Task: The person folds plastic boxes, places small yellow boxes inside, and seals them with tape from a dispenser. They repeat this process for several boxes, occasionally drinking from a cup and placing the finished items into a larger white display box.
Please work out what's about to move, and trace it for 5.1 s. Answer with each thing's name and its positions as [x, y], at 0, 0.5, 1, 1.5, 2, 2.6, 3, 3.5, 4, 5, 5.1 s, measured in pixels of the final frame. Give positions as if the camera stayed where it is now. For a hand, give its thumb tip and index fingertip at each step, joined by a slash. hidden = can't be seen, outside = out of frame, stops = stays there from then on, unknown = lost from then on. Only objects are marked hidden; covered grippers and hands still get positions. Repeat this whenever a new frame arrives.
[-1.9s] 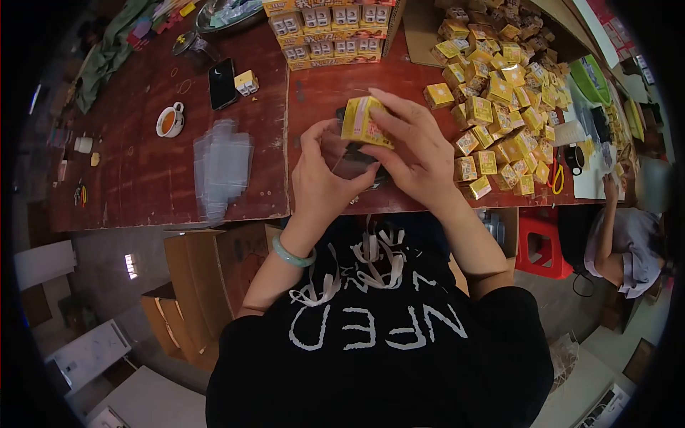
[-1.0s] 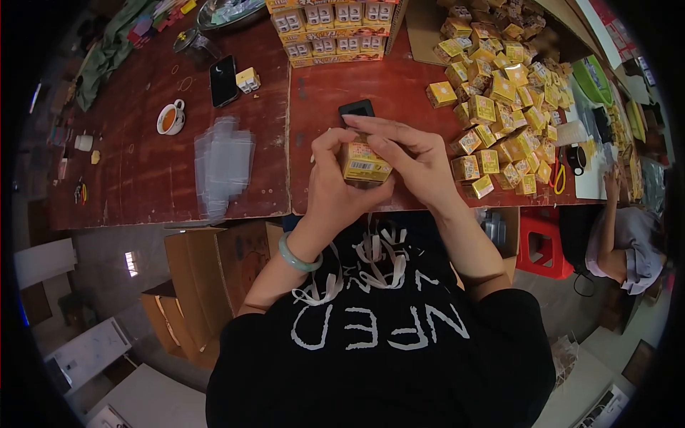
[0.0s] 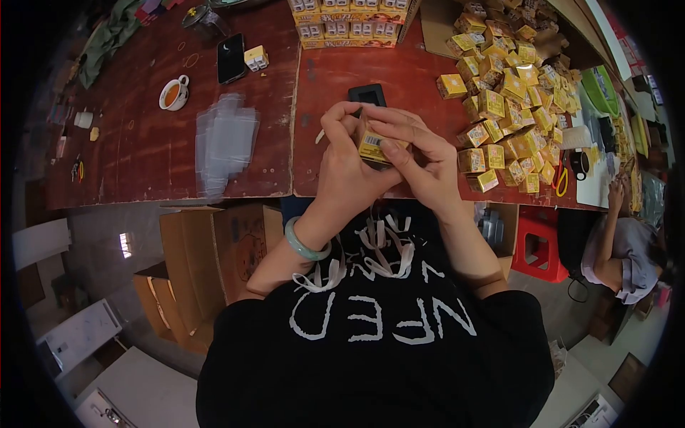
clear plastic box: [381, 143] [368, 170] [359, 189] [398, 197] [402, 179] [371, 149] [394, 175] [365, 142] [364, 130] [343, 148] [338, 148]
small yellow box: [381, 143] [364, 166] [353, 182] [400, 196] [402, 178] [357, 135] [386, 178] [360, 145] [360, 130] [340, 155] [337, 156]
pale yellow keychain toy: hidden hidden hidden hidden hidden hidden hidden hidden [473, 31] [415, 128] [421, 123]
left hand: [403, 160]/[356, 106] [371, 208]/[372, 195] [371, 203]/[372, 190] [416, 226]/[406, 172] [421, 206]/[404, 152] [381, 152]/[336, 114] [407, 183]/[396, 153] [385, 157]/[365, 117] [389, 143]/[360, 103] [371, 162]/[336, 126] [369, 161]/[333, 127]
right hand: [386, 142]/[374, 126] [387, 152]/[388, 150] [385, 175]/[384, 176] [430, 186]/[416, 154] [431, 163]/[448, 150] [405, 190]/[401, 152] [413, 141]/[417, 158] [464, 10]/[478, 8] [481, 48]/[477, 22] [416, 139]/[423, 120] [417, 136]/[422, 116]

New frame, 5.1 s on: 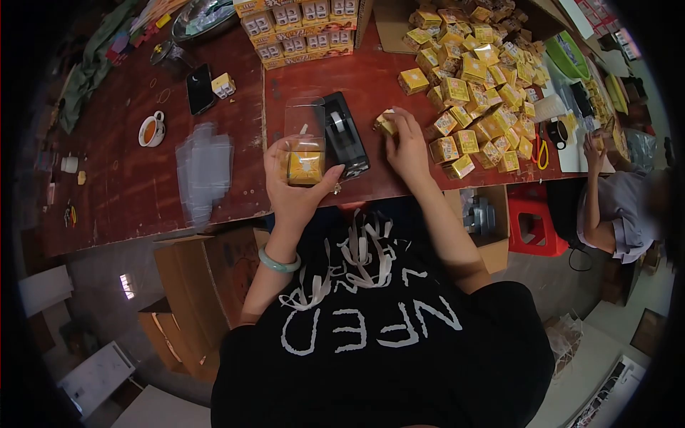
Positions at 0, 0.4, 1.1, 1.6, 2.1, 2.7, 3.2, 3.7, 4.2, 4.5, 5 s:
clear plastic box: [305, 159] [322, 154] [342, 144] [349, 163] [342, 158] [343, 190] [343, 196] [342, 201] [376, 190] [371, 171] [376, 169]
small yellow box: [305, 167] [322, 163] [342, 160] hidden hidden hidden hidden hidden hidden hidden hidden
pale yellow keychain toy: [386, 122] [389, 115] [341, 141] [348, 163] [341, 157] [343, 190] [342, 196] [342, 201] [377, 192] [371, 173] [377, 168]
left hand: [336, 167]/[297, 140] [353, 167]/[310, 137] [371, 155]/[314, 122] [375, 167]/[329, 147] [377, 162]/[306, 123] [364, 209]/[346, 192] [353, 209]/[345, 205] [363, 210]/[347, 187] [400, 210]/[376, 160] [401, 190]/[367, 140] [399, 188]/[366, 132]
right hand: [385, 136]/[386, 115] [384, 121]/[390, 99] [385, 128]/[382, 82] [359, 150]/[336, 138] [347, 170]/[331, 139] [365, 186]/[364, 183] [362, 161]/[358, 164] [393, 178]/[389, 176] [384, 189]/[359, 152] [391, 162]/[406, 146] [398, 165]/[388, 119]

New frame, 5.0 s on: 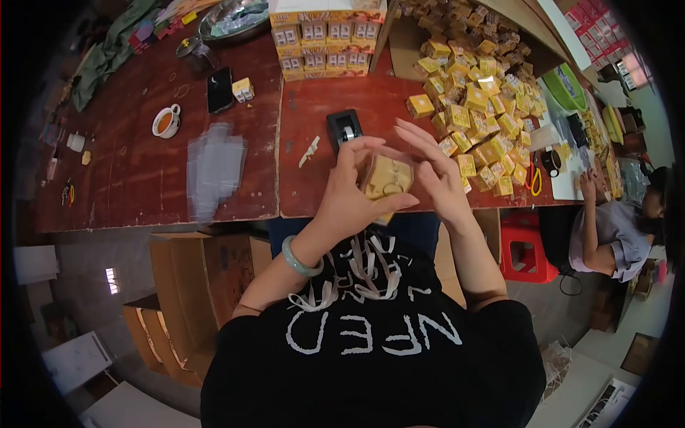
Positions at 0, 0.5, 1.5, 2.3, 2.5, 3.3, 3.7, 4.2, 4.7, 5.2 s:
clear plastic box: [385, 178] [325, 171] outside stops
small yellow box: hidden [315, 194] [359, 3] stops
pale yellow keychain toy: [386, 177] [336, 154] outside stops
white tea cup: [166, 122] [166, 122] [166, 122] [165, 124] [162, 121] [92, 157] [74, 198] [42, 186] hidden [94, 155]
left hand: [406, 195]/[380, 143] [308, 136]/[364, 125] [273, 96]/[276, 79] [182, 126]/[159, 126] [182, 126]/[158, 123] [192, 241]/[127, 105] [196, 265]/[125, 126] [119, 224]/[72, 151] unknown
right hand: [407, 173]/[400, 133] [371, 175]/[308, 118] [386, 57]/[368, 26] [400, 185]/[396, 179] [400, 181]/[396, 175] [396, 175]/[397, 160] [395, 175]/[394, 163] [395, 176]/[393, 166] [395, 177]/[393, 168] [382, 166]/[378, 157]

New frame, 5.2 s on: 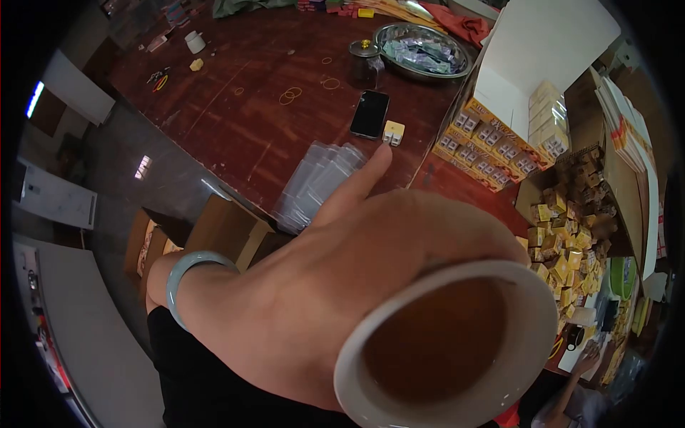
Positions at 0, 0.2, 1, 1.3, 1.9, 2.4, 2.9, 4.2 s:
white tea cup: [445, 348] [387, 176] [301, 105] [304, 106] [312, 112] stops
clear plastic box: hidden hidden hidden hidden [335, 168] [457, 313] [449, 318] [416, 260]
small yellow box: [518, 247] [518, 247] [518, 247] [518, 247] [518, 247] [518, 247] [518, 247] [479, 274]
left hand: [414, 374]/[455, 243] [380, 248]/[366, 118] [318, 115]/[287, 100] [312, 123]/[281, 109] [336, 177]/[323, 162] [441, 313]/[441, 306] [438, 332]/[457, 286] [427, 284]/[425, 243]
right hand: [469, 290]/[471, 281] [469, 296]/[470, 288] [469, 297]/[471, 289] [468, 297]/[472, 289] [469, 298]/[472, 291] [456, 322]/[477, 302] [454, 335]/[462, 319] [471, 288]/[497, 274]

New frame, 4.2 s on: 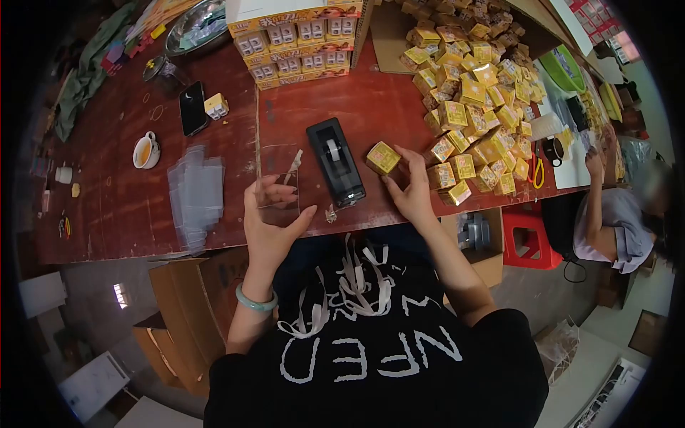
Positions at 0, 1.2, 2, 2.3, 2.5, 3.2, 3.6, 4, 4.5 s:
clear plastic box: [279, 199] [331, 185] [348, 203] [355, 201] [355, 202] [336, 221] [329, 228] [331, 226] [366, 239]
small yellow box: [382, 157] [332, 178] [347, 201] [355, 200] [355, 201] [332, 220] [324, 227] [325, 223] [366, 235]
left hand: [312, 211]/[275, 178] [355, 200]/[315, 163] [374, 216]/[323, 174] [376, 215]/[328, 171] [376, 215]/[330, 172] [342, 235]/[339, 225] [343, 241]/[344, 233] [339, 240]/[342, 231] [385, 266]/[371, 218]
right hand: [384, 177]/[398, 144] [352, 195]/[339, 169] [355, 214]/[343, 184] [366, 189]/[354, 169] [368, 192]/[352, 180] [353, 186]/[355, 183] [347, 187]/[346, 189] [354, 208]/[354, 209] [398, 221]/[383, 208]

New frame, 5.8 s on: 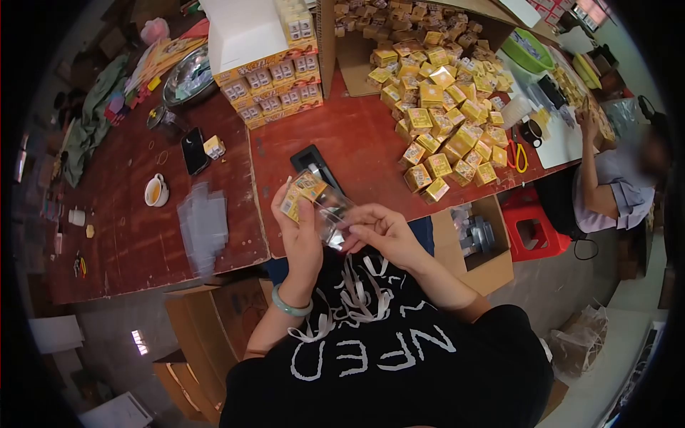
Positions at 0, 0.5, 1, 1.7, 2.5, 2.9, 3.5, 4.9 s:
clear plastic box: [318, 205] [338, 246] [288, 229] [272, 227] [291, 246] [313, 220] [325, 213] [330, 219]
small yellow box: [303, 196] [337, 254] [288, 232] [273, 230] [293, 249] [313, 225] [327, 229] hidden
pale yellow keychain toy: hidden hidden hidden hidden [357, 160] [355, 146] [325, 212] [330, 218]
left hand: [313, 204]/[289, 181] [361, 260]/[341, 234] [317, 231]/[276, 218] [300, 231]/[261, 215] [318, 247]/[282, 234] [339, 224]/[302, 201] [349, 217]/[293, 197] [363, 223]/[306, 196]
right hand: [357, 232]/[346, 210] [335, 215]/[348, 228] [351, 179]/[351, 179] [378, 64]/[374, 47] [356, 152]/[358, 146] [351, 159]/[356, 135] [347, 189]/[347, 149] [329, 229]/[319, 203]

